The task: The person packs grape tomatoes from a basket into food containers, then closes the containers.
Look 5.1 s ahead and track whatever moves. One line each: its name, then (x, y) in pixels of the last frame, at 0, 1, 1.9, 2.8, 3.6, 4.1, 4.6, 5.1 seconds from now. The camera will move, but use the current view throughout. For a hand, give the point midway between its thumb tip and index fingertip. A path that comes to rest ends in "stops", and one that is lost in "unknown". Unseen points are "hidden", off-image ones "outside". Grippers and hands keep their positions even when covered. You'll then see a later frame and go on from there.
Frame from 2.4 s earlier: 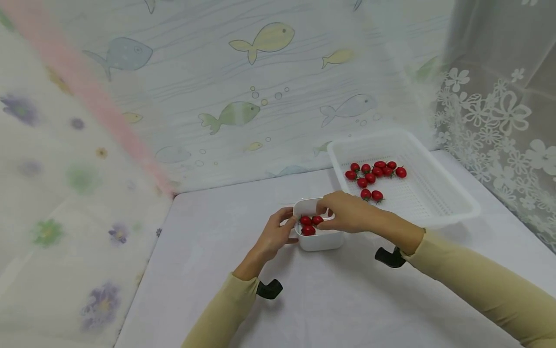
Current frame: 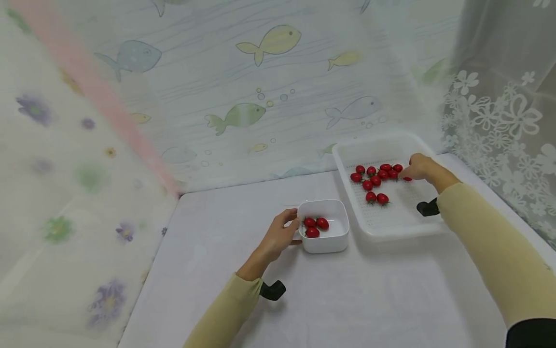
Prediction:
red grape tomato: (407, 178) (400, 182) (395, 177) (384, 180) (377, 180) (372, 190) (363, 197) (347, 207)
right hand: (404, 171) (397, 178) (391, 178) (385, 177) (378, 184) (370, 193) (362, 201) (347, 212)

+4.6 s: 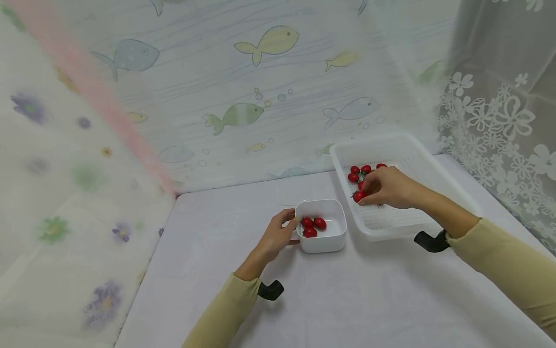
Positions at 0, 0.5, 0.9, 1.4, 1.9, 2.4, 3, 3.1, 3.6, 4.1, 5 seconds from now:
red grape tomato: (359, 196) (343, 206) (331, 214) (320, 221) (320, 225) (317, 229) (322, 231) stops
right hand: (359, 200) (343, 211) (331, 218) (320, 224) (306, 224) (308, 223) (319, 223) (321, 224) (333, 224) (352, 208) (376, 186)

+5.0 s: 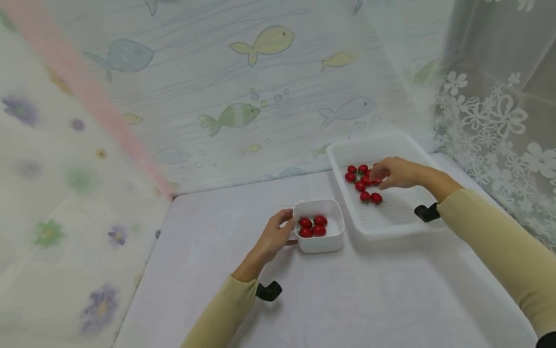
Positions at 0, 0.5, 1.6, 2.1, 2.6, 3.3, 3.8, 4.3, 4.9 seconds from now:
red grape tomato: (376, 198) (376, 198) (383, 200) (384, 200) (381, 200) (377, 188) (376, 186) (368, 193) (350, 201)
right hand: (371, 186) (371, 193) (379, 199) (382, 201) (381, 203) (376, 194) (375, 192) (367, 198) (349, 208)

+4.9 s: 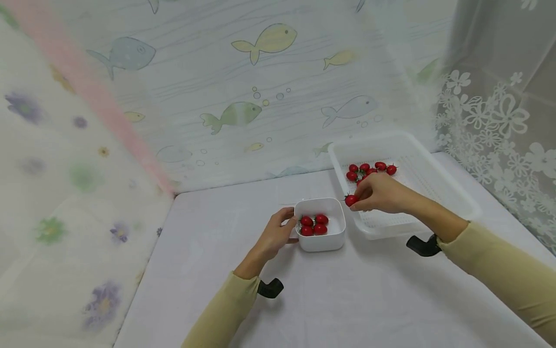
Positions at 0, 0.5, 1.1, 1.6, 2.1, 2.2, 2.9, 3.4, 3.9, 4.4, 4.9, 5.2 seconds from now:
red grape tomato: (351, 200) (334, 212) (317, 221) (309, 227) (307, 229) (308, 230) (315, 229) (320, 228) stops
right hand: (350, 207) (332, 218) (314, 225) (306, 232) (308, 236) (308, 236) (307, 234) (313, 230) (329, 223) (346, 209) (361, 184) (364, 181)

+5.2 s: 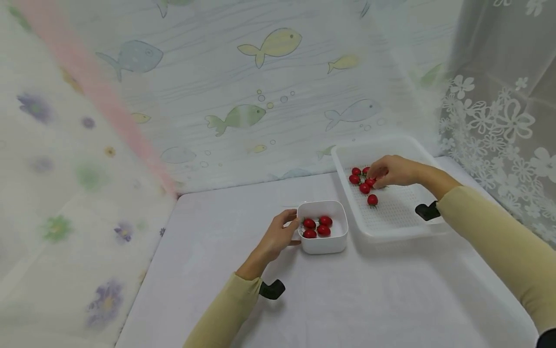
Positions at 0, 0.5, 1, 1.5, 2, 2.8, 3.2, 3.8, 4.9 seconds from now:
red grape tomato: (373, 200) (373, 200) (373, 201) (373, 203) (373, 203) (371, 196) (374, 193) (375, 189) (363, 199)
right hand: (368, 184) (370, 196) (369, 201) (370, 203) (371, 204) (370, 200) (372, 197) (372, 194) (361, 206)

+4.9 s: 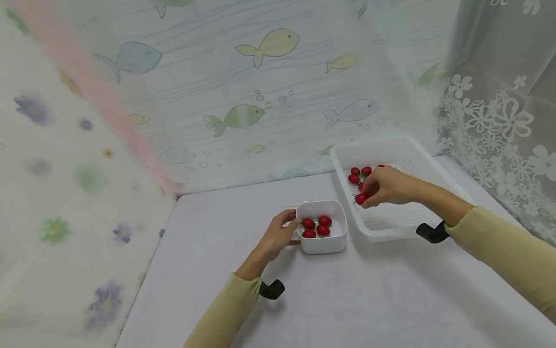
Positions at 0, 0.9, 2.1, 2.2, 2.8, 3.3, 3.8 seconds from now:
red grape tomato: (361, 198) (335, 217) (320, 226) stops
right hand: (360, 205) (332, 221) (306, 227) (306, 227) (318, 236) (314, 233) (327, 234)

